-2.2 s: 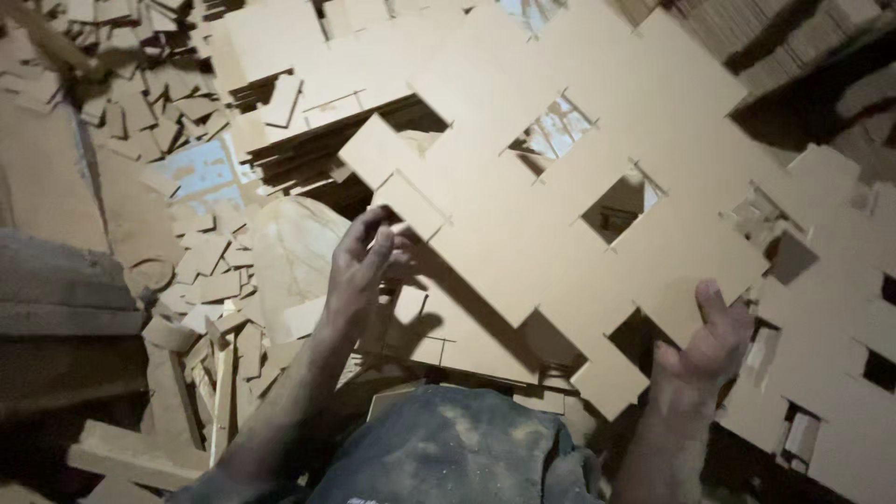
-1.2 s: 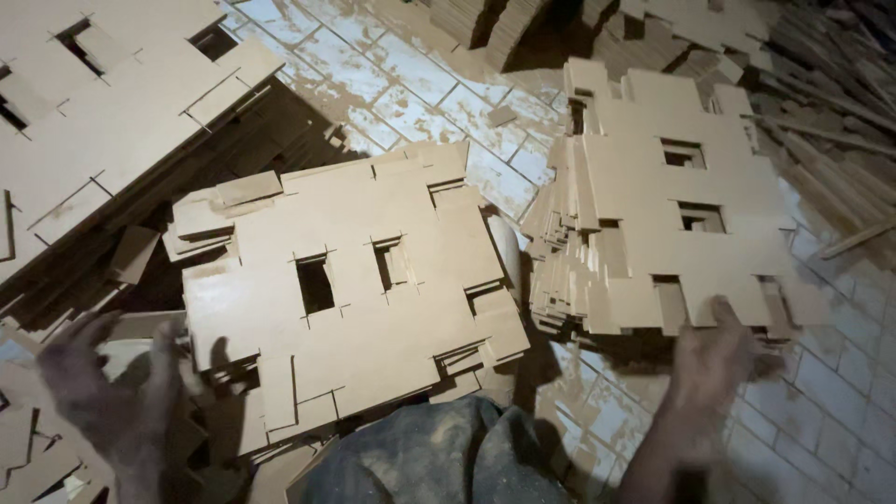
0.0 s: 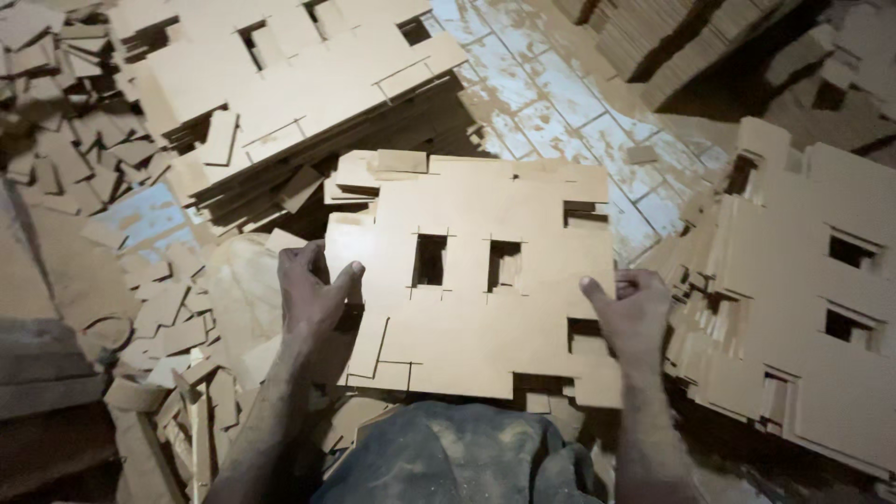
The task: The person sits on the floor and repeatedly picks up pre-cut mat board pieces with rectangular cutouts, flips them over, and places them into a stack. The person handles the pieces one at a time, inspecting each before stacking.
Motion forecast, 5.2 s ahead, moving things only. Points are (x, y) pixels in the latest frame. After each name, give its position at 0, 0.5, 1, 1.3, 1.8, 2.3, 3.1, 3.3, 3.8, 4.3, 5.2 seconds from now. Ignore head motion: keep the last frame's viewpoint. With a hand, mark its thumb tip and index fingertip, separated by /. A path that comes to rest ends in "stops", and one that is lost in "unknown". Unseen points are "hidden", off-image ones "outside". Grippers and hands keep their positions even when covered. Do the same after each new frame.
tan mat board with cutouts: (468, 266) (456, 264) (512, 221) (538, 173) (577, 203) outside (853, 289) (853, 289) (853, 289) (853, 289) hidden
tan mat board with cutouts: hidden hidden (396, 358) (396, 358) (396, 358) (396, 358) (396, 358) (396, 358) (469, 264) (500, 200) outside
left hand: (357, 270)/(333, 252) (344, 257)/(325, 239) (327, 252)/(280, 212) (383, 278)/(302, 235) (342, 268)/(328, 240) (256, 274)/(223, 263) (336, 257)/(320, 241) (344, 260)/(327, 250) (335, 243)/(317, 237) (312, 242)/(311, 222) (328, 250)/(313, 246)
right hand: (588, 281)/(616, 279) (595, 292)/(592, 261) (663, 292)/(679, 256) (685, 265)/(699, 233) (664, 339)/(688, 307) (891, 427)/outside (662, 369)/(669, 364) (580, 284)/(609, 269) (589, 290)/(594, 269) (645, 258)/(656, 236) (886, 424)/outside

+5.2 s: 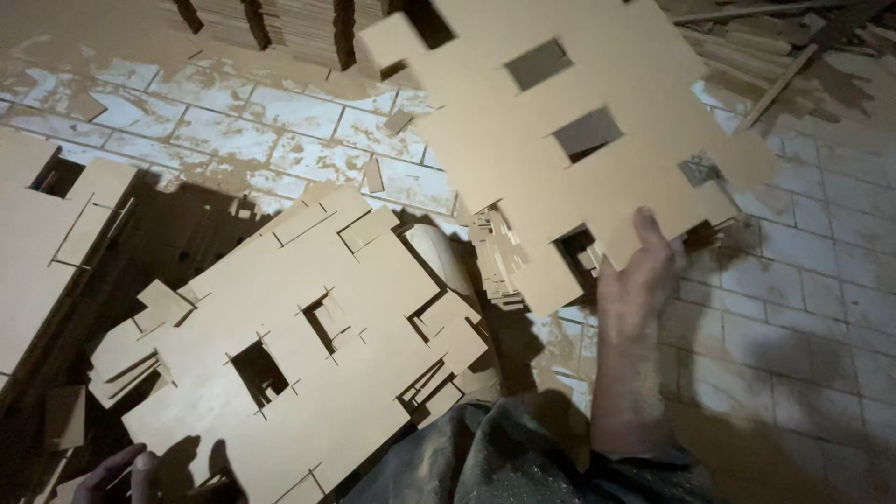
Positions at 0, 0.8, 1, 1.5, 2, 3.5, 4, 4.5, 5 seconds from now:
tan mat board with cutouts: (564, 101) (565, 133) (565, 133) (565, 133) (565, 133) (565, 133) (565, 133) (565, 133) hidden
tan mat board with cutouts: (294, 349) (294, 349) (294, 349) (289, 354) (224, 402) (217, 272) (259, 249) (259, 283) (502, 104)
left hand: (158, 435)/(145, 441) (176, 450)/(162, 483) (165, 453)/(151, 494) (147, 434)/(131, 448) (253, 166)/(185, 122) outside outside outside outside
right hand: (646, 213)/(653, 196) (539, 274)/(553, 273) (410, 305)/(419, 270) (400, 290)/(385, 262) (386, 300)/(358, 260) (379, 211)/(374, 170) (391, 229)/(378, 198) (391, 255)/(376, 234) (590, 227)/(608, 196)

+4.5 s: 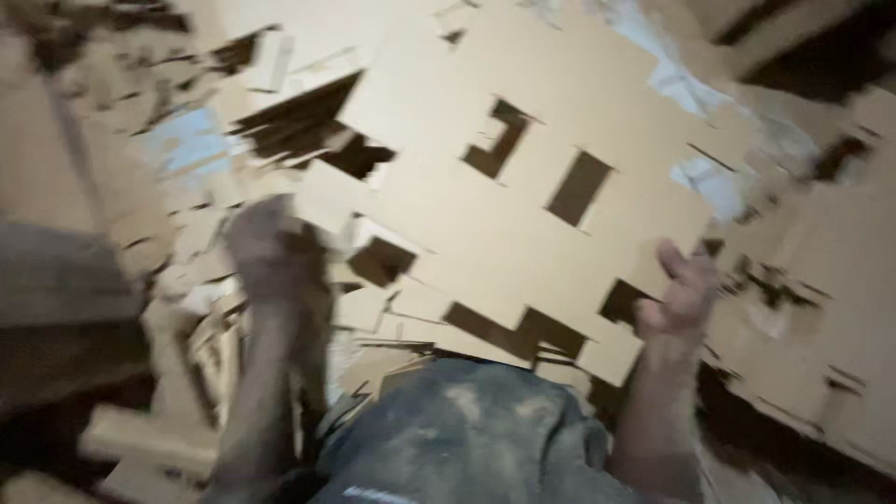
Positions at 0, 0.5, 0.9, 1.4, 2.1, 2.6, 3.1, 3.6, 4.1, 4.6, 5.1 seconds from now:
tan mat board with cutouts: (539, 164) outside outside outside outside outside outside outside outside outside hidden
tan mat board with cutouts: (501, 239) (501, 239) (501, 239) (501, 239) (504, 244) (479, 233) (490, 235) (482, 239) (510, 213) (603, 141) (845, 160)
left hand: (291, 227)/(281, 206) (343, 220)/(328, 202) (365, 201)/(347, 186) (384, 221)/(357, 199) (394, 217)/(360, 199) (507, 143)/(478, 16) (679, 193)/(698, 151) (754, 190)/(840, 203) (557, 267)/(579, 245) (426, 254)/(425, 218) (417, 250)/(420, 242)
right hand: (670, 244)/(668, 216) outside outside (771, 402)/(785, 408) (627, 276)/(650, 263) (653, 270)/(665, 239) (661, 288)/(674, 251) (656, 287)/(683, 243) (664, 279)/(680, 243) (727, 231)/(726, 219) (879, 371)/outside

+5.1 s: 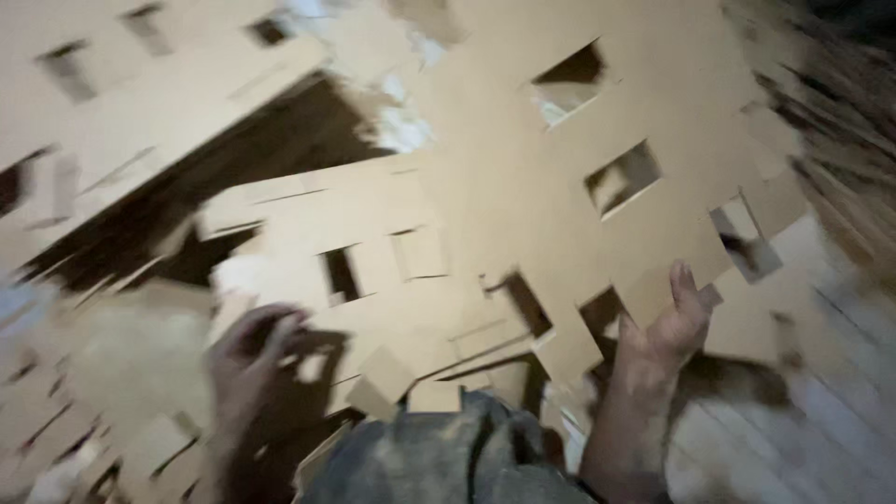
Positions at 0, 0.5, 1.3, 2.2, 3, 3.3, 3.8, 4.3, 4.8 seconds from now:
tan mat board with cutouts: (598, 132) (730, 217) stops
tan mat board with cutouts: (381, 266) (381, 266) (381, 266) (381, 266) (381, 266) (375, 271) (348, 279) (366, 281) (374, 280)
left hand: (293, 324)/(295, 314) (261, 313)/(256, 307) (256, 314)/(225, 311) (252, 323)/(220, 310) (257, 315)/(225, 312) (254, 307)/(217, 306) (441, 123)/(395, 52) (445, 133)/(457, 115) (268, 177)/(261, 140)
right hand: (679, 274)/(706, 249) (749, 338)/(767, 329) (482, 260)/(513, 228) (651, 230)/(709, 217) (475, 259)/(505, 230) (482, 267)/(501, 248) (505, 271)/(495, 234) (512, 278)/(504, 252) (517, 284)/(509, 251)

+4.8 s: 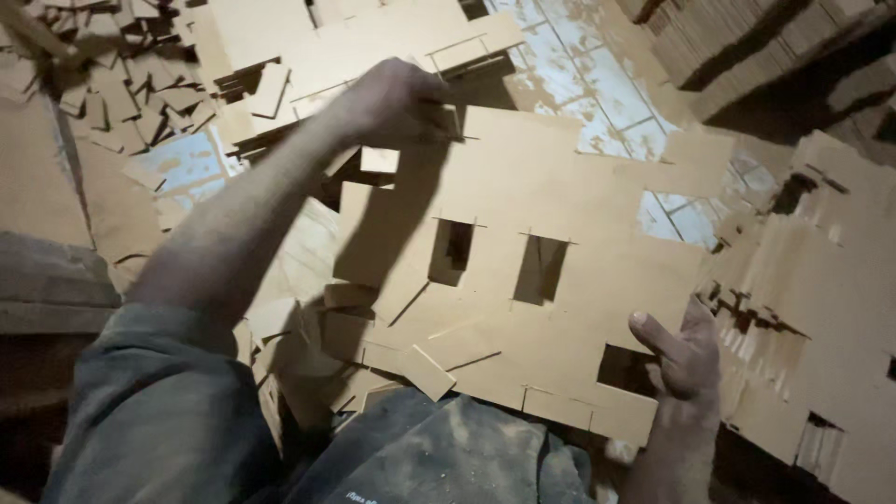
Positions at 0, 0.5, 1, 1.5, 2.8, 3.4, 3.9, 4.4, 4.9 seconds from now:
tan mat board with cutouts: (496, 260) (546, 215) (539, 163) (527, 157) outside outside outside stops
tan mat board with cutouts: hidden hidden hidden hidden (489, 248) (489, 248) (489, 248) (487, 247) (464, 225)
left hand: (444, 137)/(449, 102) (292, 157)/(229, 142) (365, 232)/(367, 219) (385, 288)/(359, 239) (346, 251)/(335, 234) (349, 232)/(337, 226) (361, 231)/(331, 211) (376, 239)/(351, 221) (405, 152)/(368, 93)
right hand: (639, 319)/(641, 283) (680, 317)/(703, 281) (630, 278)/(642, 241) (621, 272)/(637, 234) outside (858, 481)/(876, 483) (602, 309)/(626, 292) (586, 273)/(620, 271) (602, 247)/(603, 227)

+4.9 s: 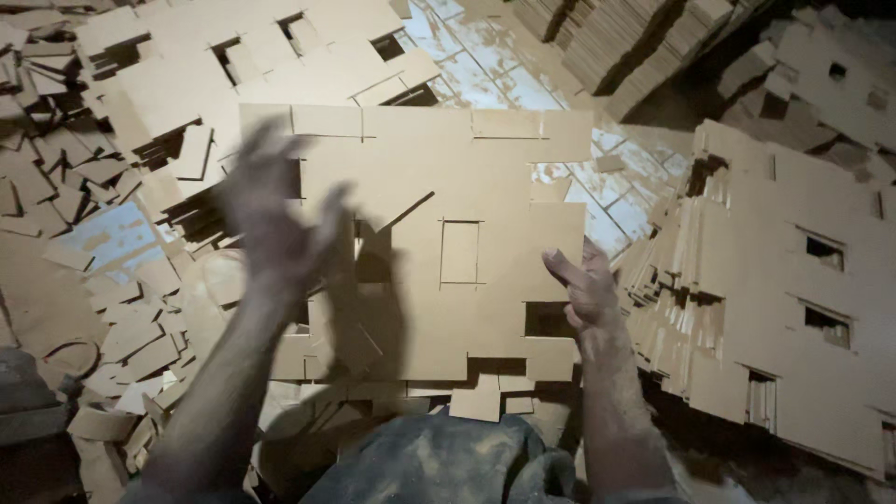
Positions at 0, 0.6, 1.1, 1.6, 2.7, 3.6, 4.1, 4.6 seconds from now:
tan mat board with cutouts: (416, 252) (444, 264) (444, 259) (443, 255) (500, 203) (810, 209) (833, 288) (817, 286)
left hand: (343, 193)/(295, 143) (470, 119)/(456, 95) (375, 159)/(378, 134) (495, 327)/(447, 308) (340, 283)/(340, 251) (307, 272)/(291, 264) (332, 281)/(307, 273) (341, 289)/(309, 292)
right hand: (547, 251)/(545, 232) (572, 272)/(574, 247) (571, 266)/(568, 246) (576, 264)/(578, 242) (614, 263)/(607, 244) (858, 386)/(881, 371) (821, 442)/(837, 444) (541, 290)/(572, 272)

